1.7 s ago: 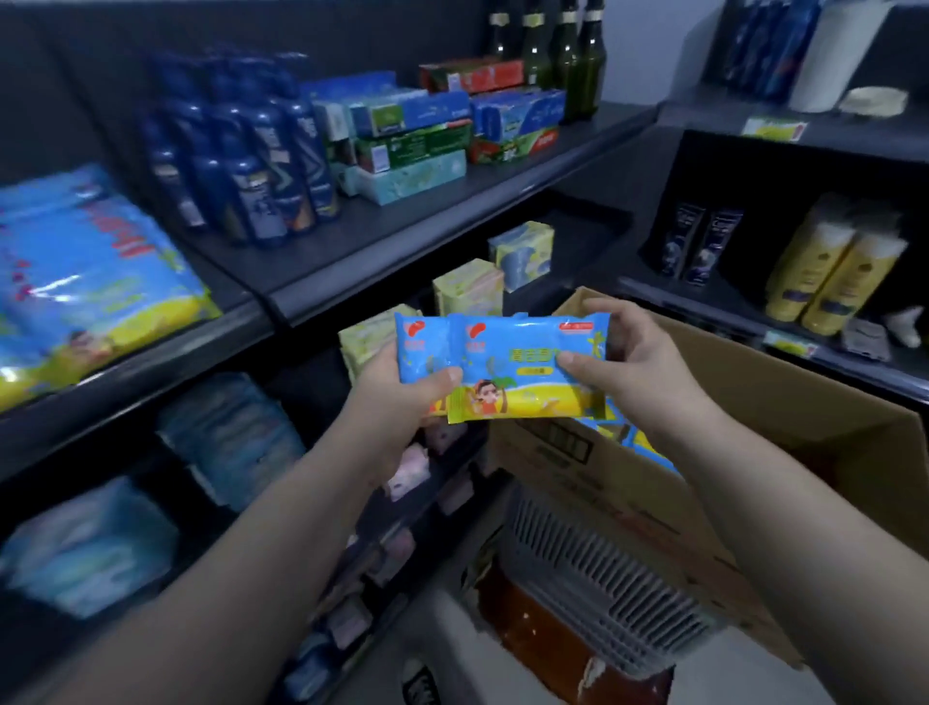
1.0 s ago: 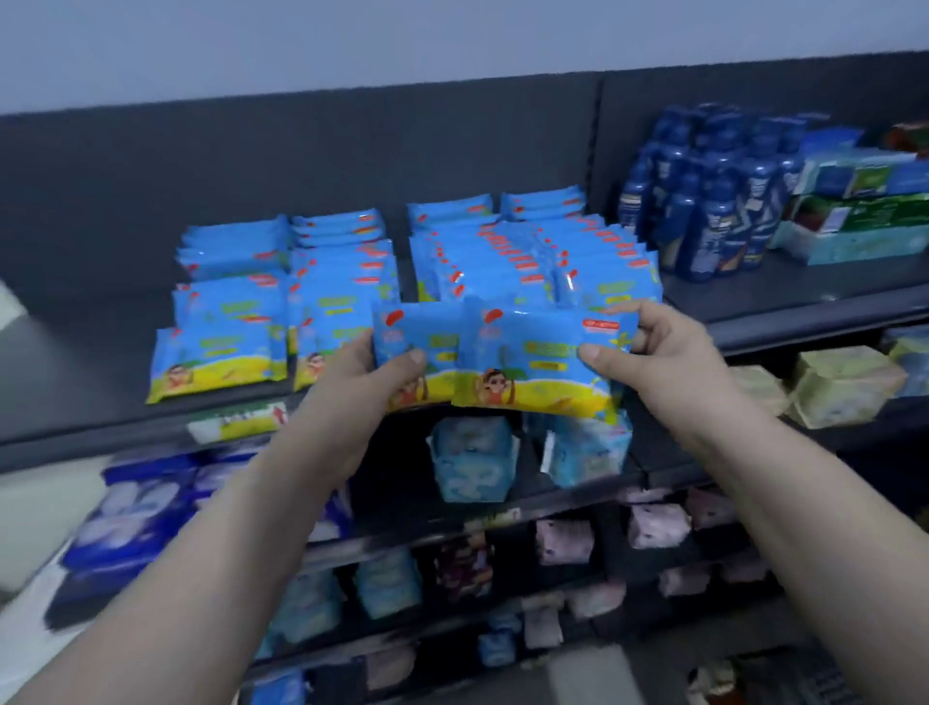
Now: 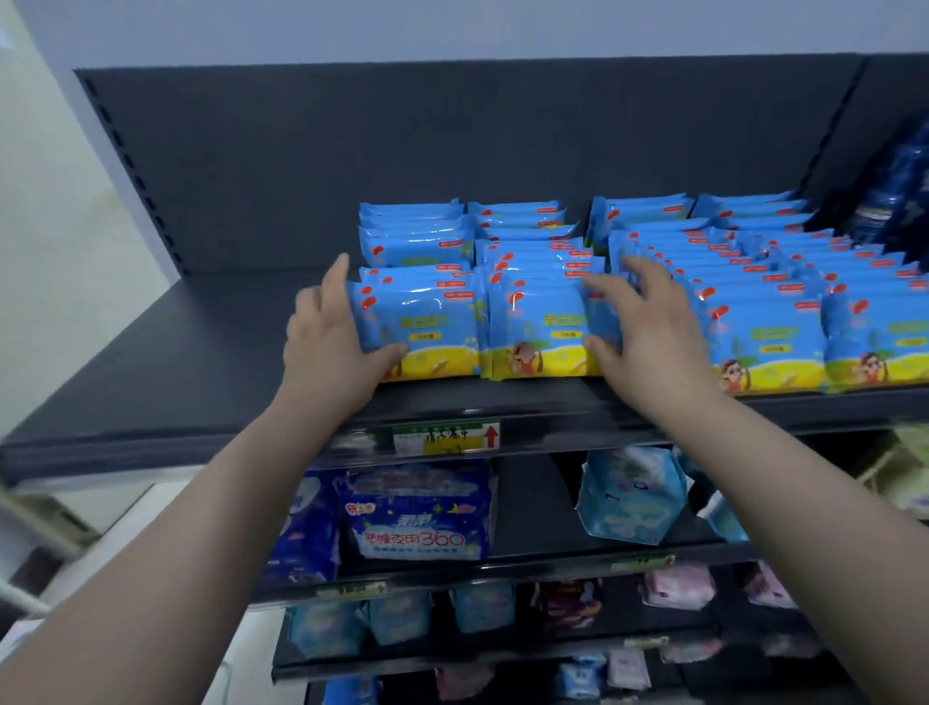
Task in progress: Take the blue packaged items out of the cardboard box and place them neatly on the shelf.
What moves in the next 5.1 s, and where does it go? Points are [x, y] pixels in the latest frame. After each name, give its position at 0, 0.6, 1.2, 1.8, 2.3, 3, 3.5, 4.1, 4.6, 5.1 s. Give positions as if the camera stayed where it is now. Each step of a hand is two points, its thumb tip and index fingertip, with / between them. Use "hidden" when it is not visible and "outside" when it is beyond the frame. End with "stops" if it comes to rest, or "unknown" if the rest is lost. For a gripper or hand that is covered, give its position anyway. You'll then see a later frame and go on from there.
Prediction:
blue and yellow wipes pack: [549, 331] [567, 350] stops
left hand: [403, 346]/[351, 267] [562, 373]/[541, 314] outside outside outside outside outside outside outside outside
right hand: [589, 343]/[589, 286] [649, 382]/[662, 320] outside outside outside outside outside outside outside outside

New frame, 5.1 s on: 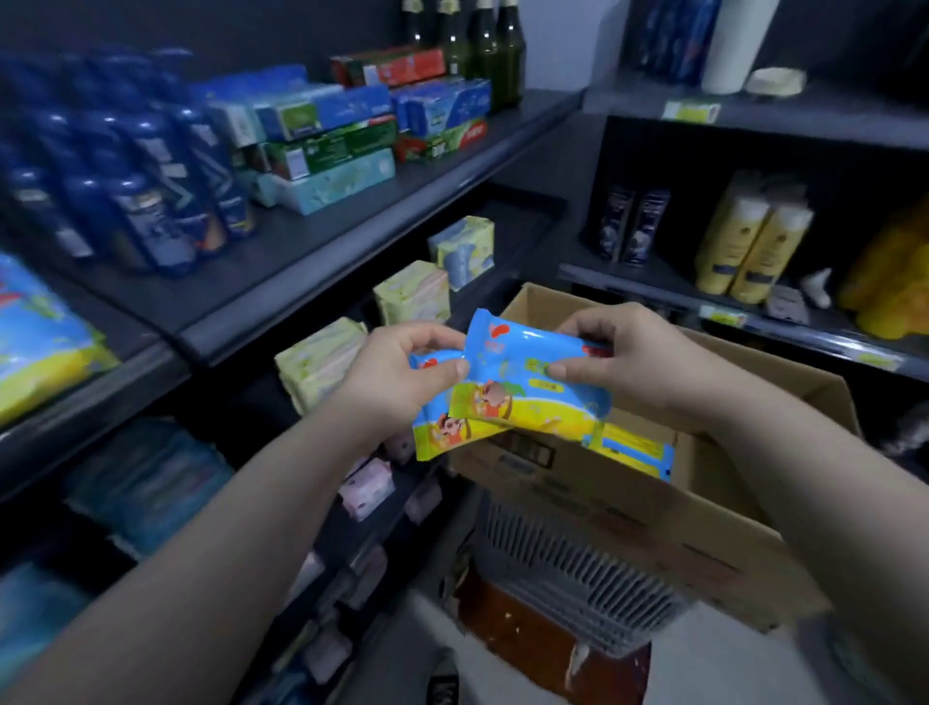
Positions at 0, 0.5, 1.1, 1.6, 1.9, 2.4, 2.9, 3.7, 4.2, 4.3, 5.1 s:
blue and yellow wipes pack: [443, 407] [168, 455] outside outside outside outside stops
blue and yellow wipes pack: [533, 378] [161, 517] hidden outside outside outside stops
blue and yellow wipes pack: [517, 407] [517, 407] [517, 407] [517, 407] [517, 407] [517, 407] [517, 407] [517, 407] [517, 407] [510, 406] [549, 276]
left hand: [473, 368]/[473, 352] outside unknown
right hand: [544, 369]/[546, 357] [230, 458]/[235, 450] outside outside outside outside [245, 499]/[217, 405] [597, 399]/[596, 342] [534, 419]/[505, 394] [530, 411]/[514, 403] [593, 351]/[596, 327]

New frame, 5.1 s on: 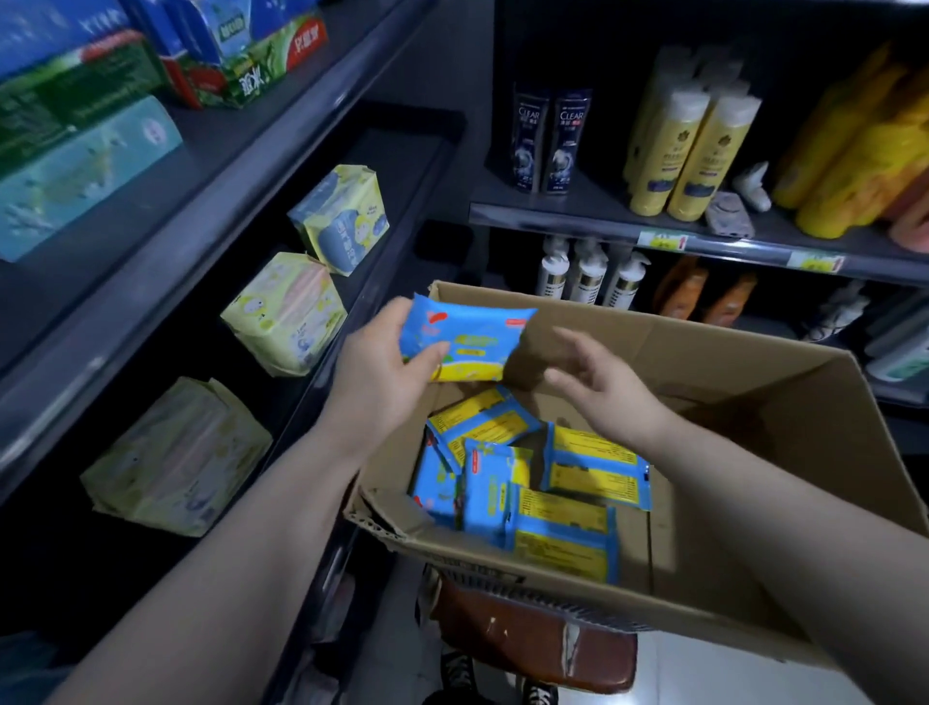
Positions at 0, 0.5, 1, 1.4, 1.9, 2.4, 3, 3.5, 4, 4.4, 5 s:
blue and yellow wipes pack: [467, 340] [449, 340] [445, 342] [443, 340] [391, 338] outside hidden hidden hidden hidden hidden
blue and yellow wipes pack: [491, 487] [483, 499] [485, 503] [481, 475] [513, 417] outside hidden hidden hidden hidden hidden
left hand: [447, 343]/[436, 330] [433, 340]/[421, 330] [430, 343]/[420, 330] [429, 338]/[418, 326] [365, 325]/[373, 301] outside unknown
right hand: [544, 375]/[541, 332] [490, 486]/[481, 456] [502, 514]/[463, 460] [508, 464]/[501, 439] [544, 374]/[532, 350] outside unknown

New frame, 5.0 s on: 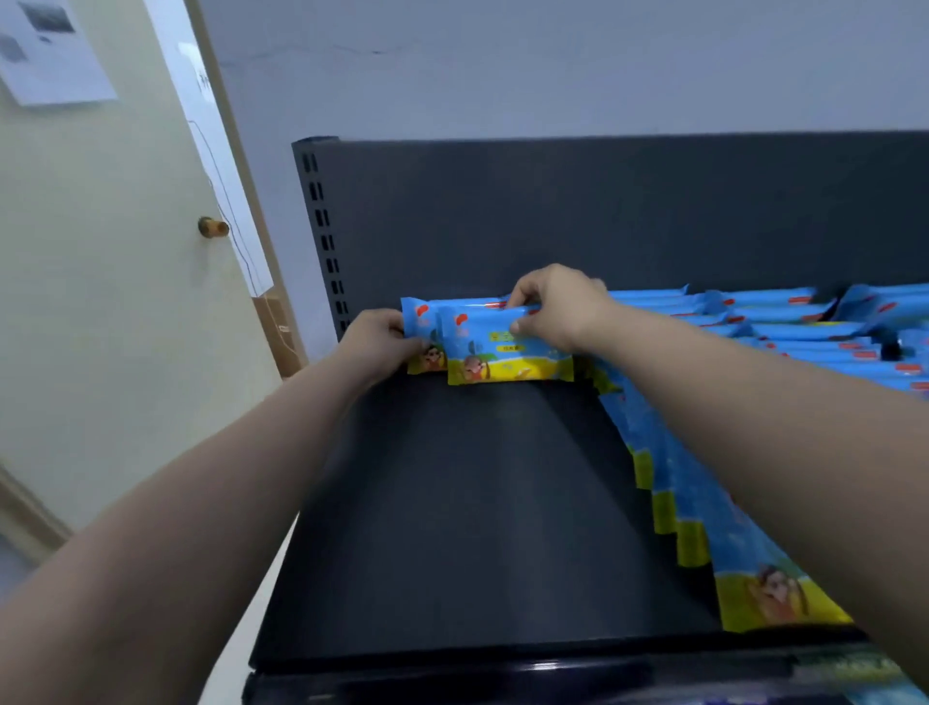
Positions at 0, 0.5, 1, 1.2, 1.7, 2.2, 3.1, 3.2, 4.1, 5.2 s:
blue and yellow wipes pack: [427, 334] [429, 336] [455, 331] [455, 327] [482, 312] stops
blue and yellow wipes pack: [508, 346] [492, 345] [510, 344] [510, 355] [572, 399] stops
left hand: [429, 343]/[423, 339] [425, 337]/[423, 347] [444, 322]/[452, 338] [455, 335]/[432, 319] [601, 319]/[576, 253] outside outside outside outside outside
right hand: [511, 324]/[511, 315] [509, 327]/[506, 306] [522, 328]/[521, 291] [516, 338]/[515, 289] [647, 312]/[650, 238] outside unknown

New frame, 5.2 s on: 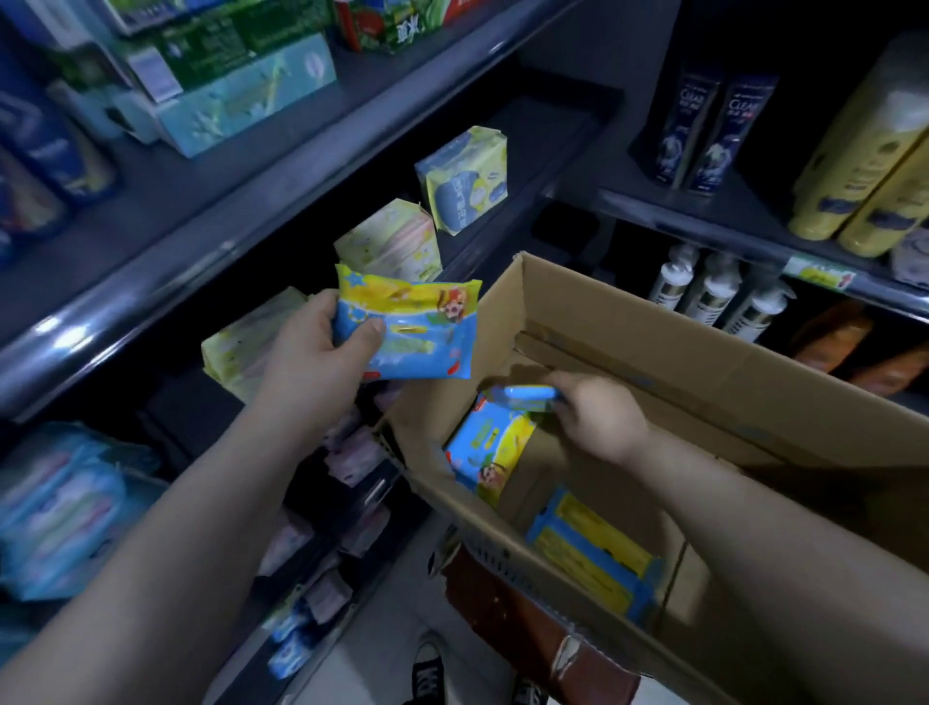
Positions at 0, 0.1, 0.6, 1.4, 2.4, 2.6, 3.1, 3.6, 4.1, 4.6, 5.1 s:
blue and yellow wipes pack: [408, 326] [379, 319] [306, 419] hidden hidden hidden hidden hidden hidden hidden hidden
blue and yellow wipes pack: [525, 395] [550, 383] [417, 376] hidden hidden hidden hidden hidden hidden hidden hidden
left hand: [387, 315]/[383, 311] [354, 315]/[342, 300] [244, 406]/[257, 376] unknown
right hand: [554, 401]/[546, 387] [573, 383]/[563, 375] [457, 370]/[445, 353] unknown

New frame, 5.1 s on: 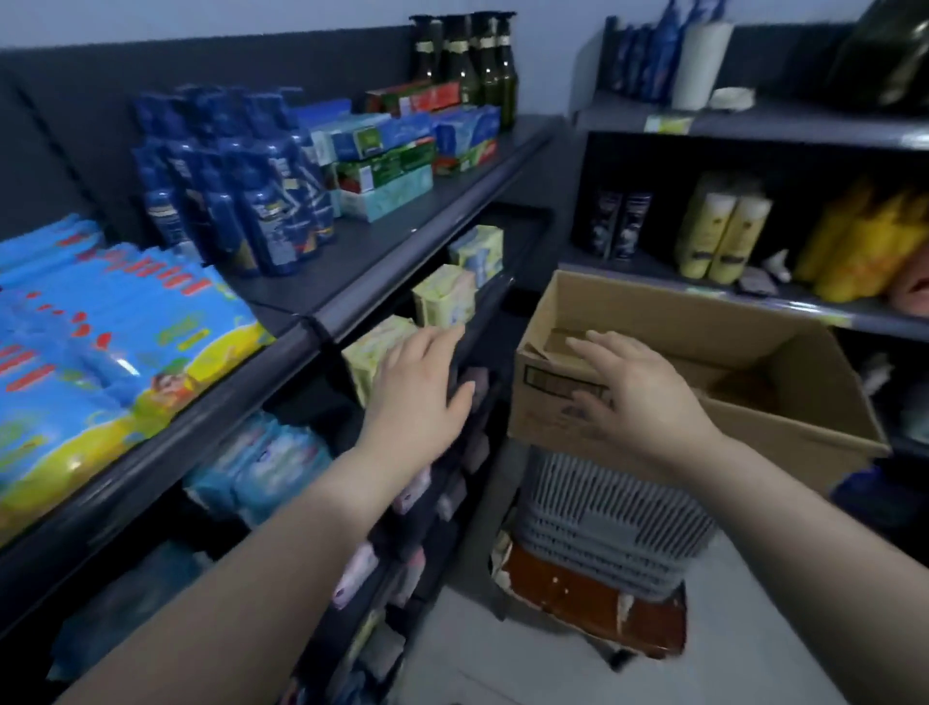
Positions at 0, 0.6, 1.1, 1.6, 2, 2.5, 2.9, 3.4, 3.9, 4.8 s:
blue and yellow wipes pack: hidden [569, 355] [554, 392] [586, 361] [585, 327] [583, 336] [566, 294] [519, 334] outside hidden
blue and yellow wipes pack: hidden hidden [647, 428] [647, 428] [647, 428] [636, 412] [649, 330] [583, 276] [151, 654] hidden
left hand: [466, 381]/[454, 327] [570, 346]/[569, 322] [545, 349]/[550, 330] [559, 327]/[561, 310] [567, 326]/[554, 325] [563, 338]/[553, 336] [555, 297]/[548, 290] [516, 302]/[514, 296] outside unknown
right hand: [575, 390]/[567, 333] [661, 349]/[663, 316] [566, 401]/[550, 371] [588, 364]/[588, 354] [633, 403]/[611, 362] [648, 433]/[618, 408] [657, 334]/[641, 327] [583, 259]/[577, 248] [223, 538]/[201, 537] unknown

